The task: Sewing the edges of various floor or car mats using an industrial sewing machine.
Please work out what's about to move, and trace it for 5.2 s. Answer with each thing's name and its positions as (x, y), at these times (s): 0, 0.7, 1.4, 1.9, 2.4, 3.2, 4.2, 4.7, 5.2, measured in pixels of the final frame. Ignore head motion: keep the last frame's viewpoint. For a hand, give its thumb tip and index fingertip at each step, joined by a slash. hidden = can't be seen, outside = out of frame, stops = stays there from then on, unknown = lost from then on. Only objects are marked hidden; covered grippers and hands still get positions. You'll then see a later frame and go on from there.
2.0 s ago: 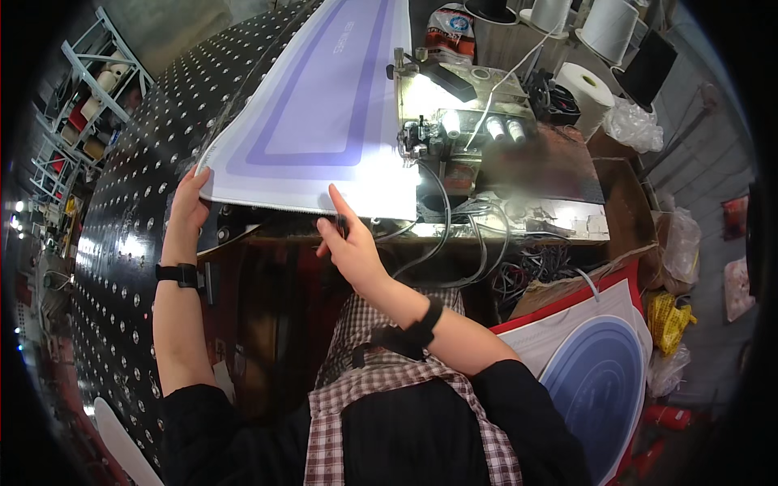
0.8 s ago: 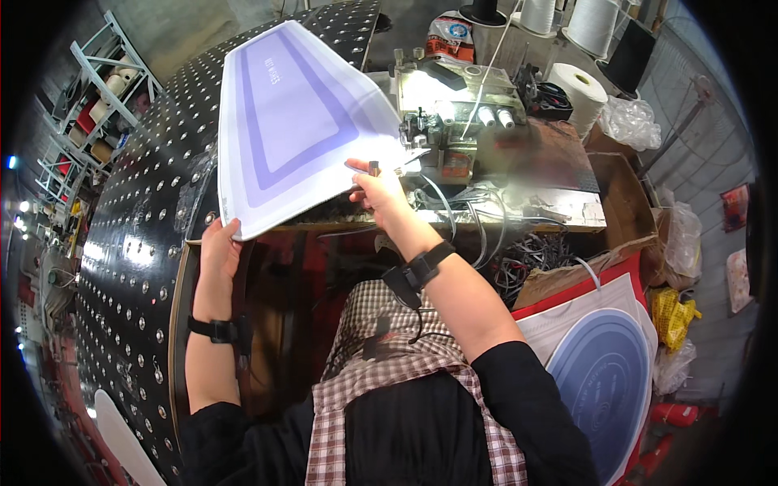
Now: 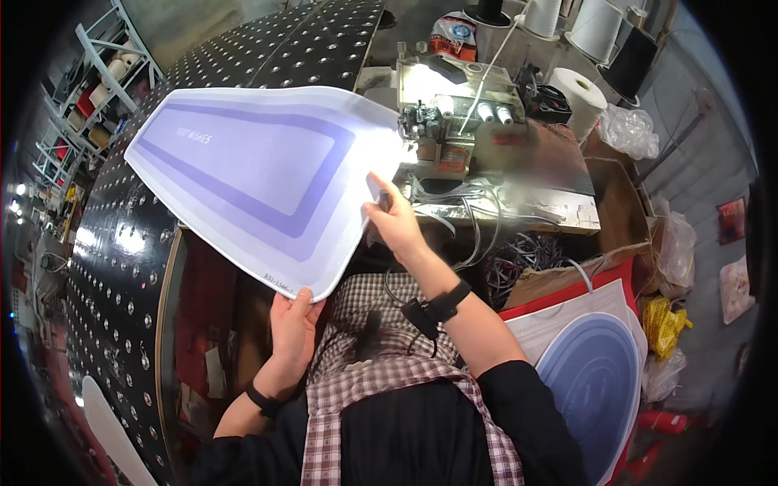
purple rectangular mat: (243, 160) (240, 157) (233, 156) (221, 148) (215, 148) (246, 128) (224, 126) (157, 188) (150, 200)
small dark thread snips: (384, 200) (398, 188) (392, 165) (353, 151) (379, 155) (360, 139) (351, 124) (254, 154) (244, 159)
left hand: (305, 289)/(302, 273) (330, 287)/(327, 271) (241, 220)/(239, 206) (213, 199)/(207, 185) (320, 182)/(315, 152) (347, 135)/(360, 120) (307, 138)/(317, 111) (228, 195)/(225, 159) (222, 202)/(219, 164)
right hand: (364, 204)/(371, 174) (379, 197)/(381, 170) (368, 167)/(375, 144) (335, 156)/(347, 138) (387, 156)/(373, 155) (371, 130)/(358, 140) (364, 114)/(355, 138) (251, 139)/(265, 160) (240, 145)/(259, 167)

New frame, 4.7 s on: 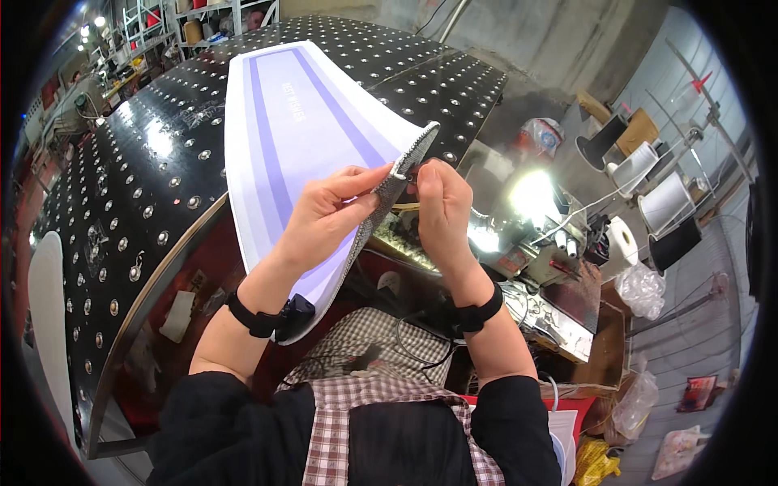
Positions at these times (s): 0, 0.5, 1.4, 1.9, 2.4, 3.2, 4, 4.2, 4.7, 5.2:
purple rectangular mat: (304, 140) (285, 144) (325, 114) (334, 105) (333, 106) (339, 108) (337, 135) (328, 140) (300, 141) (306, 152)
small dark thread snips: (413, 180) (406, 179) (482, 132) (455, 125) (452, 128) (459, 131) hidden hidden hidden hidden
left hand: (373, 198)/(393, 168) (364, 201)/(385, 168) (435, 130)/(446, 111) (432, 134)/(442, 114) (430, 136)/(442, 114) (435, 143)/(448, 122) (285, 243)/(319, 210) (304, 215)/(305, 200) (207, 150)/(221, 155) (229, 178)/(239, 173)
right hand: (424, 169)/(415, 189) (417, 168)/(410, 193) (498, 117)/(476, 134) (466, 116)/(452, 136) (466, 119)/(452, 138) (471, 126)/(458, 144) (457, 173)/(458, 169) (461, 153)/(448, 142) (389, 172)/(384, 195) (407, 158)/(413, 143)

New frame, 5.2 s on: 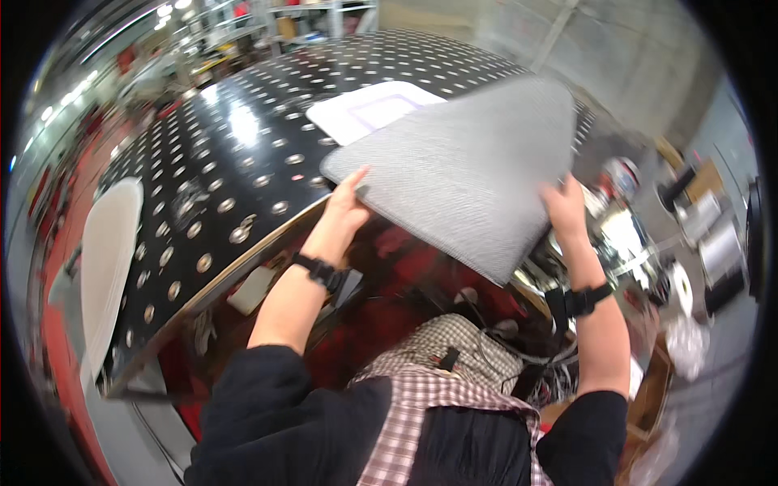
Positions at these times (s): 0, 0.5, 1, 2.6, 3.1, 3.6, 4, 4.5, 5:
purple rectangular mat: (450, 158) (676, 155) hidden hidden hidden hidden hidden hidden hidden
round beige mat: (109, 261) (109, 261) (109, 261) (109, 261) (102, 246) (303, 189) (509, 183) (442, 191) (444, 208)
small dark thread snips: hidden hidden hidden hidden (580, 304) hidden hidden hidden (524, 287)
left hand: (365, 166)/(371, 164) (460, 38)/(467, 31) (707, 224)/(715, 216) (138, 251)/(157, 249) (101, 265)/(108, 263) (401, 185)/(396, 184) (527, 221)/(516, 229) (318, 248)/(341, 242) (265, 241)/(281, 234)

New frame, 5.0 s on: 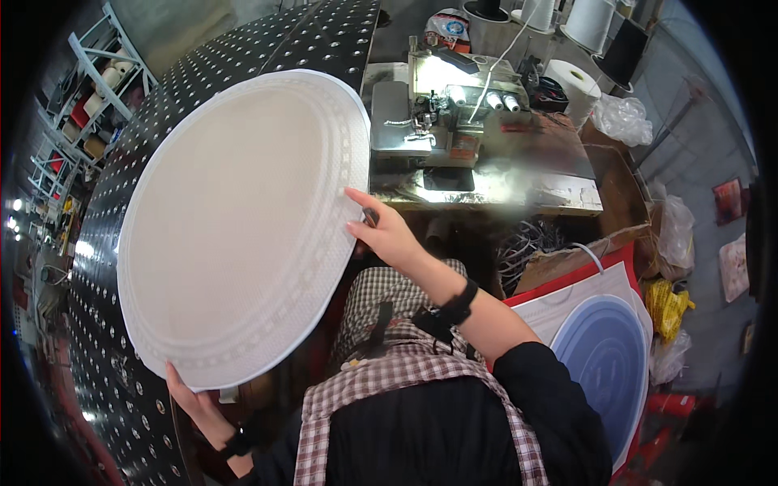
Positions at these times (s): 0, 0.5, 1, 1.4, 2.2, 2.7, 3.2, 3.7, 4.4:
round beige mat: (237, 221) (238, 224) (267, 208) (276, 196) (282, 178) (281, 176) (284, 171) (278, 174) (281, 177)
small dark thread snips: (370, 217) (430, 172) (427, 167) (430, 164) (417, 207) (405, 221) (387, 244) (427, 186) (390, 239)
left hand: (169, 360)/(176, 342) (174, 367)/(182, 347) (190, 336)/(195, 321) (195, 318)/(200, 304) (200, 310)/(207, 297) (211, 314)/(220, 303) (255, 318)/(258, 314) (231, 320)/(236, 319) (246, 318)/(250, 315)
right hand: (351, 224)/(347, 195) (421, 173)/(427, 165) (408, 170)/(407, 151) (409, 164)/(411, 147) (393, 210)/(403, 179) (383, 227)/(392, 195) (371, 250)/(380, 212) (407, 189)/(415, 163) (373, 245)/(384, 203)

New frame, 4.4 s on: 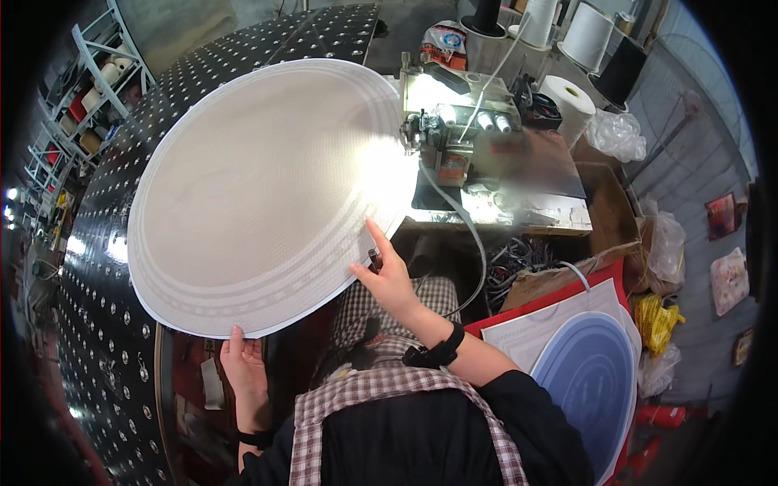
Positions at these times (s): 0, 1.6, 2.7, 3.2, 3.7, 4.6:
small dark thread snips: (374, 259) (406, 223) (394, 241) (403, 235) (401, 235) (395, 238)
left hand: (231, 331)/(236, 328) (219, 341)/(222, 337) (238, 334)/(241, 333) (224, 334)/(226, 329) (221, 334)/(226, 331) (187, 329)/(205, 314)
right hand: (357, 264)/(370, 223) (386, 229)/(399, 199) (375, 244)/(392, 205) (378, 242)/(392, 205) (377, 245)/(389, 206) (378, 245)/(385, 208)

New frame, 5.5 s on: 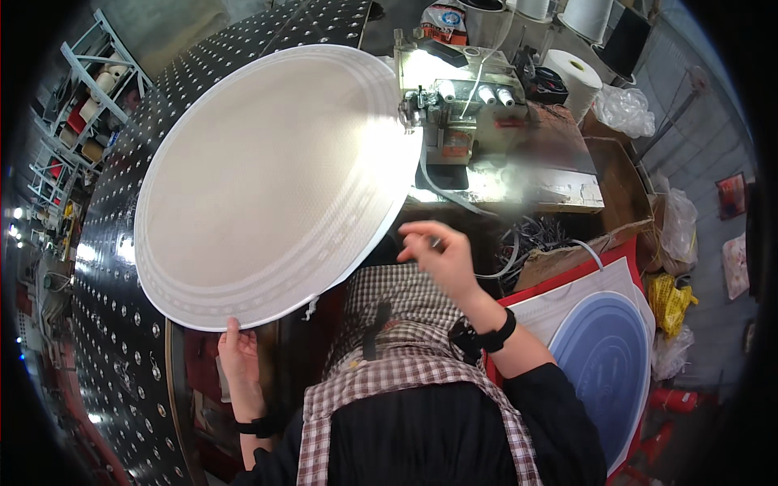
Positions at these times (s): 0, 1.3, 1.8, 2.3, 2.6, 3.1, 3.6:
round beige mat: (272, 182) (267, 182) (265, 182) (265, 178) (264, 177) (262, 169) (249, 150)
small dark thread snips: (435, 244) (412, 178) (406, 188) (408, 171) (408, 176) (397, 166) hidden
left hand: (231, 319)/(234, 319) (235, 319)/(238, 307) (231, 313)/(232, 301) (235, 306)/(237, 293) (236, 305)/(239, 292) (224, 289)/(225, 276) (153, 251)/(128, 255)
right hand: (409, 242)/(402, 233) (393, 185)/(393, 164) (386, 192)/(392, 163) (389, 174)/(396, 149) (390, 175)/(392, 155) (378, 159)/(381, 138) (350, 152)/(344, 160)

